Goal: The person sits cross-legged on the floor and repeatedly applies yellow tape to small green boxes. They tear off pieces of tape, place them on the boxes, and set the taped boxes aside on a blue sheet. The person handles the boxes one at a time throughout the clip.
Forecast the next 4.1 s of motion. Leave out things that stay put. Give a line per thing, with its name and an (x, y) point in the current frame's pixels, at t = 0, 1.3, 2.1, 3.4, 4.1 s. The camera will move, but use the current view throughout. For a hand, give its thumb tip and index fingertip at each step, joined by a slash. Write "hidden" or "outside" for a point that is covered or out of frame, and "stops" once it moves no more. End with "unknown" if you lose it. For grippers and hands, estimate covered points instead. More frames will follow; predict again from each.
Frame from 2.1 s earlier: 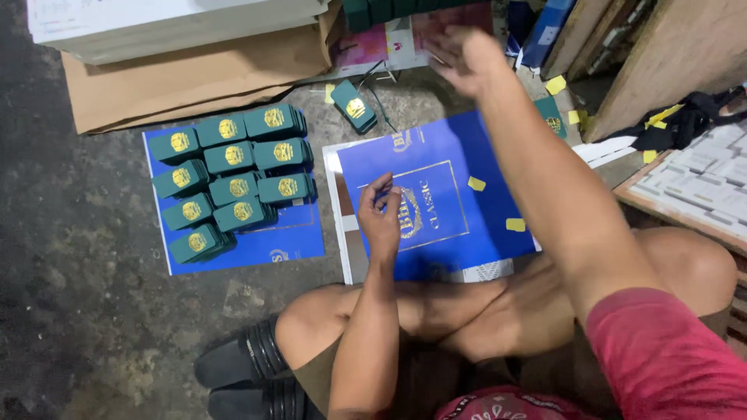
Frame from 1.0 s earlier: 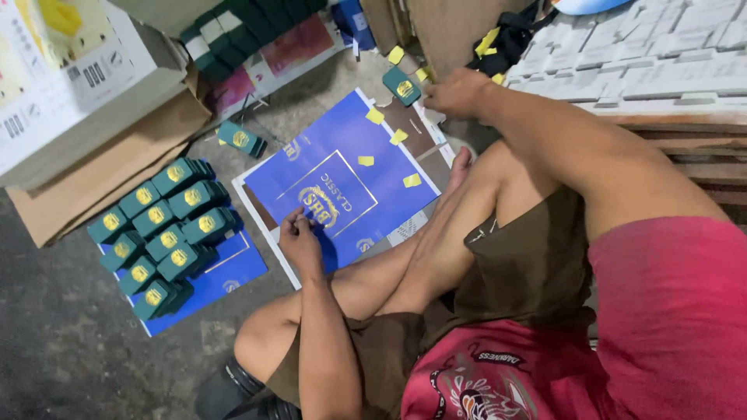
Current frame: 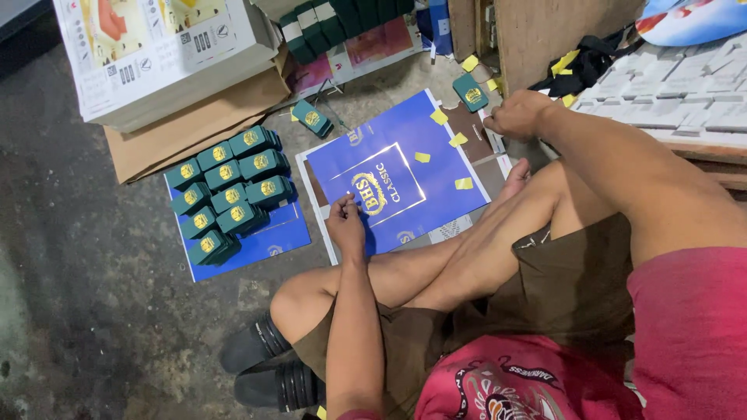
long yellow tape strip: hidden (505, 100) (381, 200) (365, 213) (365, 213)
left hand: (351, 203)/(353, 194) (353, 214)/(356, 205) (369, 207)/(368, 201) (274, 205)/(273, 206) (261, 210)/(272, 210)
right hand: (505, 121)/(497, 121) (524, 78)/(525, 69) (426, 240)/(407, 232) (266, 189)/(265, 177) (270, 204)/(284, 189)

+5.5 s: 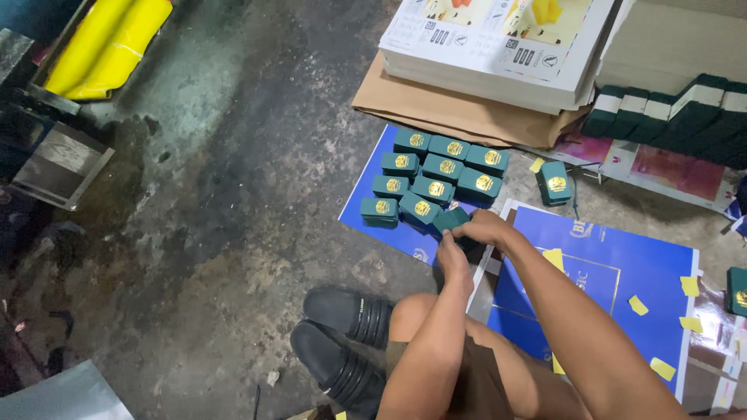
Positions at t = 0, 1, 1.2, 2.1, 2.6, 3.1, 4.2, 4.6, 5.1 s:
stack of green tags with gold logo: (452, 223) (587, 308) (550, 321) (583, 336) (577, 332) (584, 346) (563, 329) (569, 331) (575, 338)
left hand: (443, 229)/(452, 232) (465, 249)/(486, 251) (505, 272)/(515, 261) (582, 364)/(578, 304) (571, 364)/(568, 321) (574, 369)/(584, 322) (554, 360)/(546, 292) (556, 350)/(576, 311) (561, 355)/(568, 307)
right hand: (450, 239)/(469, 224) (591, 342)/(595, 291) (559, 351)/(567, 299) (601, 376)/(600, 303) (587, 367)/(595, 297) (594, 372)/(598, 306) (568, 355)/(584, 307) (567, 355)/(580, 309) (592, 374)/(592, 306)

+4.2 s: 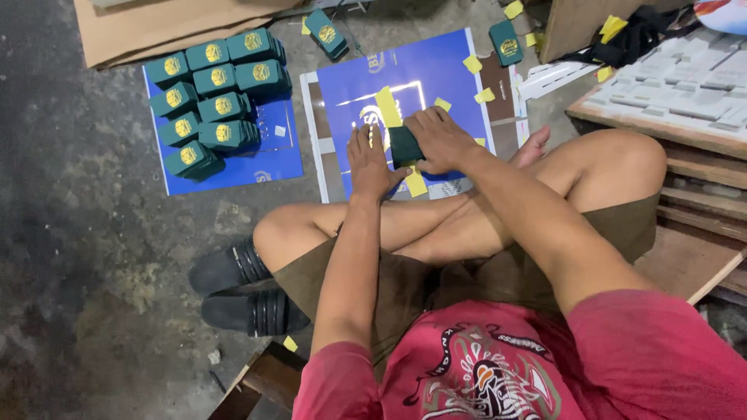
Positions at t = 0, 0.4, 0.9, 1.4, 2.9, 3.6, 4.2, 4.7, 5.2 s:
left hand: (412, 173)/(376, 124) (407, 165)/(398, 123) (412, 166)/(392, 125) (409, 166)/(384, 131) (377, 159)/(362, 127) (387, 165)/(376, 131) (391, 165)/(370, 128) (389, 163)/(377, 135) (388, 162)/(381, 143)
right hand: (417, 162)/(406, 116) (418, 162)/(406, 120) (422, 163)/(388, 111) (412, 159)/(401, 107) (426, 136)/(415, 110) (416, 151)/(407, 136) (419, 151)/(404, 130) (416, 188)/(436, 173) (406, 190)/(426, 171)

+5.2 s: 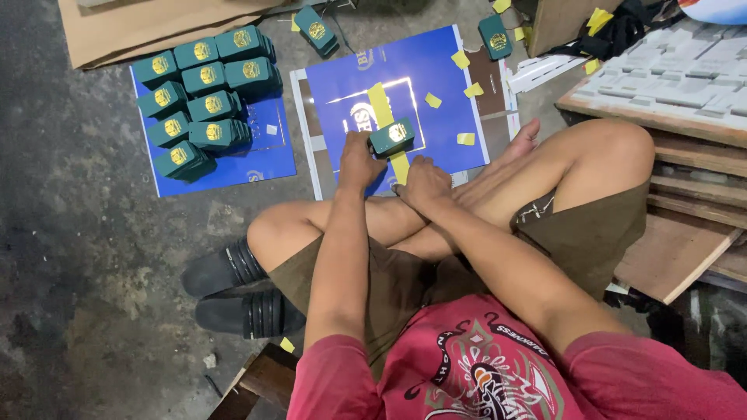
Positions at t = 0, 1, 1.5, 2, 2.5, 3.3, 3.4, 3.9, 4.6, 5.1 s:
left hand: (382, 159)/(374, 140) (380, 164)/(372, 140) (380, 165)/(371, 141) (378, 162)/(369, 138) (384, 162)/(367, 135) (392, 183)/(389, 175) (393, 185)/(390, 176) (389, 187)/(391, 177) (385, 166)/(385, 165) (390, 168)/(391, 166)
right hand: (400, 188)/(420, 168) (417, 150)/(411, 109) (411, 150)/(406, 126) (411, 151)/(406, 126) (423, 142)/(413, 108) (412, 179)/(408, 169) (410, 178)/(408, 169) (406, 175)/(406, 169) (408, 158)/(405, 152) (401, 168)/(397, 162)

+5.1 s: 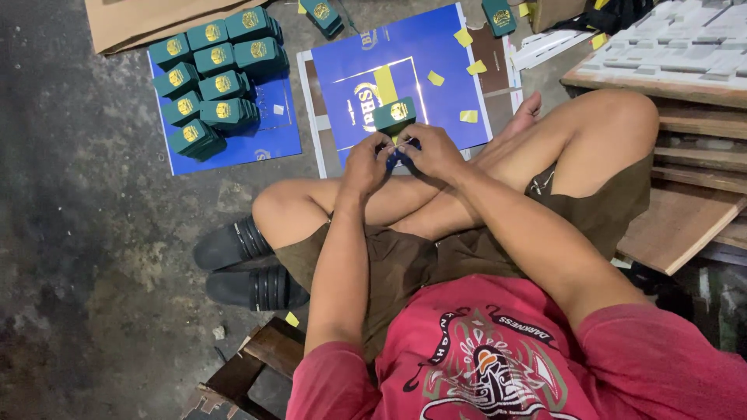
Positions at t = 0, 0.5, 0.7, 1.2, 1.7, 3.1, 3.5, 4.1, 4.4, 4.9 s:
right hand: (402, 149)/(398, 142) (398, 148)/(396, 144) (398, 149)/(396, 145) (398, 151)/(396, 146) (397, 150)/(395, 147) (398, 149)/(396, 146) (399, 150)/(397, 146) (399, 156)/(401, 148) (404, 151)/(403, 148) (419, 124)/(413, 121)

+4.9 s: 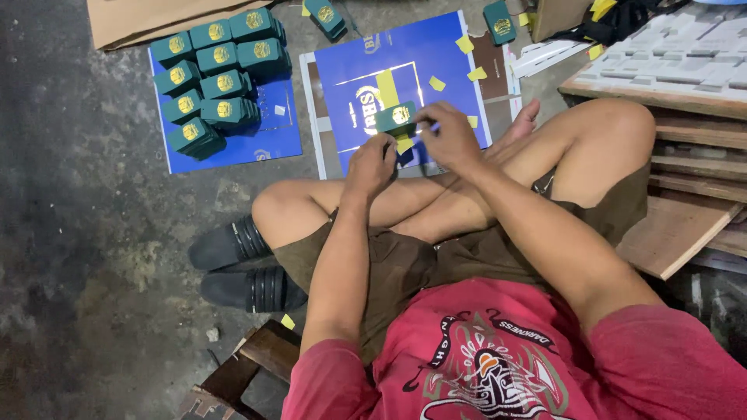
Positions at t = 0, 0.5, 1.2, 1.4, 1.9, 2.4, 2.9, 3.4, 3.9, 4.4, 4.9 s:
long yellow tape strip: (393, 114) (385, 108) (377, 103) (377, 102) (377, 106) (385, 97) (387, 97) (387, 110) (391, 129) stops
small yellow tape backing scrap: hidden hidden hidden hidden hidden hidden hidden (415, 134) (444, 135) hidden hidden
left hand: (393, 149)/(393, 146) (387, 146)/(391, 148) (398, 137)/(388, 146) (396, 140)/(389, 146) (397, 143)/(389, 147) (398, 135)/(388, 138) (393, 130)/(387, 134) (399, 140)/(391, 143) (388, 157)/(382, 163) (386, 158)/(376, 125) (385, 150)/(380, 130)
right hand: (422, 128)/(415, 124) (403, 143)/(401, 135) (400, 142)/(402, 144) (399, 145)/(400, 146) (399, 150)/(400, 151) (402, 144)/(401, 147) (405, 140)/(403, 144) (421, 132)/(419, 132) (448, 114)/(444, 104) (419, 138)/(412, 125) (415, 137)/(410, 129)

